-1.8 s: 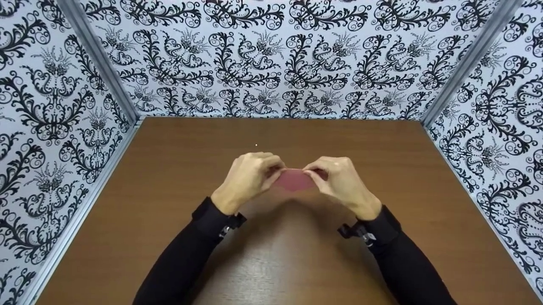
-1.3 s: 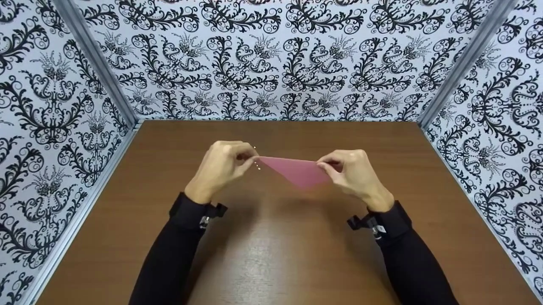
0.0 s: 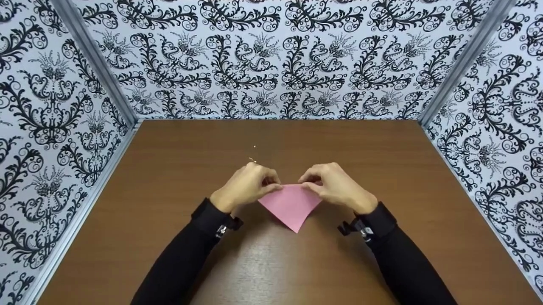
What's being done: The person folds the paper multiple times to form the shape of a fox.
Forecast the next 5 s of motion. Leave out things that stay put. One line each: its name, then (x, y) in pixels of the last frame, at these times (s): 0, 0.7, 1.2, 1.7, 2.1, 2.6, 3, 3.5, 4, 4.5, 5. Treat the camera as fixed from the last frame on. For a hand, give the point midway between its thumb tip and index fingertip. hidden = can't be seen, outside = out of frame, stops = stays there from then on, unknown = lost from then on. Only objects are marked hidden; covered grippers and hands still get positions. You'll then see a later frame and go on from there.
left hand: (282, 190) (274, 189) (273, 188) (276, 197) (280, 213) (282, 209) stops
right hand: (302, 186) (297, 208) (296, 210) (296, 210) (296, 210) (307, 189) (311, 186) (311, 183) (306, 186) (297, 198) (293, 209)

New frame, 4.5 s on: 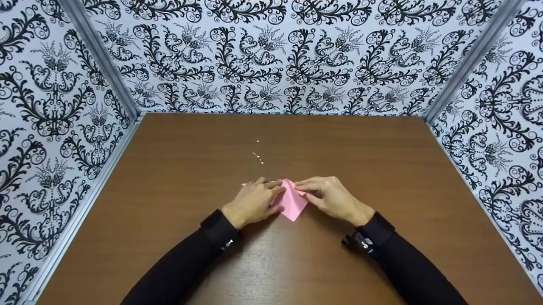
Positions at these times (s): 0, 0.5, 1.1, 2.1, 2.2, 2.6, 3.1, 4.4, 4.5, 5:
right hand: (301, 194) (296, 205) (297, 207) (297, 211) (297, 211) (298, 212) (300, 210) (313, 179) (314, 181) (303, 206)

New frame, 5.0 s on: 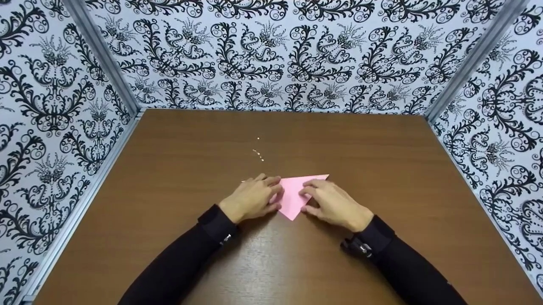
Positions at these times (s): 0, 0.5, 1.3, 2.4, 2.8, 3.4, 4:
right hand: (303, 204) (296, 213) (296, 208) (292, 189) (289, 187) stops

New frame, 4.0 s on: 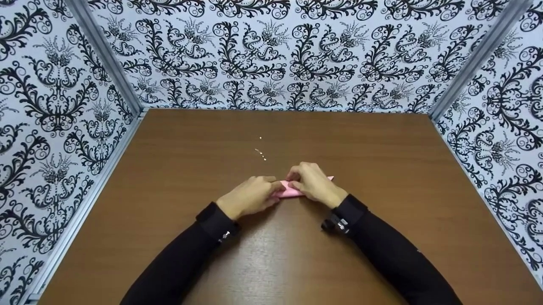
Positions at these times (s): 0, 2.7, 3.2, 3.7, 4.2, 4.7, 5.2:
left hand: (283, 198) (265, 207) (283, 201) stops
right hand: (290, 185) (292, 186) (292, 186) (293, 186) (296, 197) (296, 200) (310, 198)

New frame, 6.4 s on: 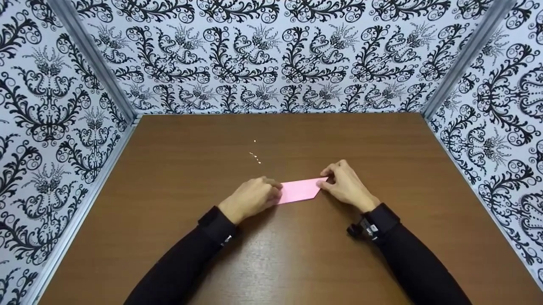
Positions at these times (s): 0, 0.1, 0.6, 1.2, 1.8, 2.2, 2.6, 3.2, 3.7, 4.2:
pink origami paper: (288, 191) (287, 192) (288, 191) (288, 188) (286, 183) (284, 173) (285, 166) (290, 171) (287, 170) (278, 165)
left hand: (280, 203) (280, 203) (279, 203) (282, 190) (279, 183) (279, 175) (279, 170) (286, 177) (284, 174) (275, 164)
right hand: (322, 183) (322, 184) (321, 181) (320, 177) (315, 174) (319, 160) (307, 159) (300, 160) (296, 164) (287, 175)

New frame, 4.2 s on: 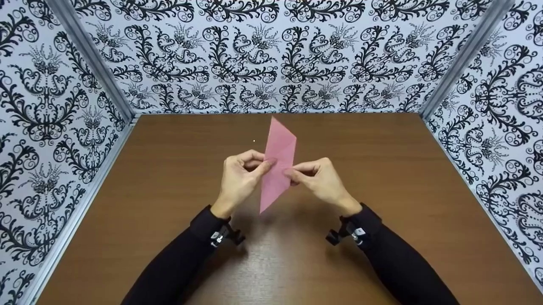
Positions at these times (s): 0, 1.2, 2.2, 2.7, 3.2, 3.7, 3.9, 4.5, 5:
pink origami paper: (278, 164) (277, 164) (278, 194) (279, 196) (282, 200) (285, 199) stops
left hand: (275, 164) (275, 166) (281, 192) (280, 193) (279, 193) (285, 203) (283, 207) stops
right hand: (287, 175) (292, 173) (308, 160) (311, 175) (316, 181) (318, 182) (317, 182) (312, 187) (308, 206)

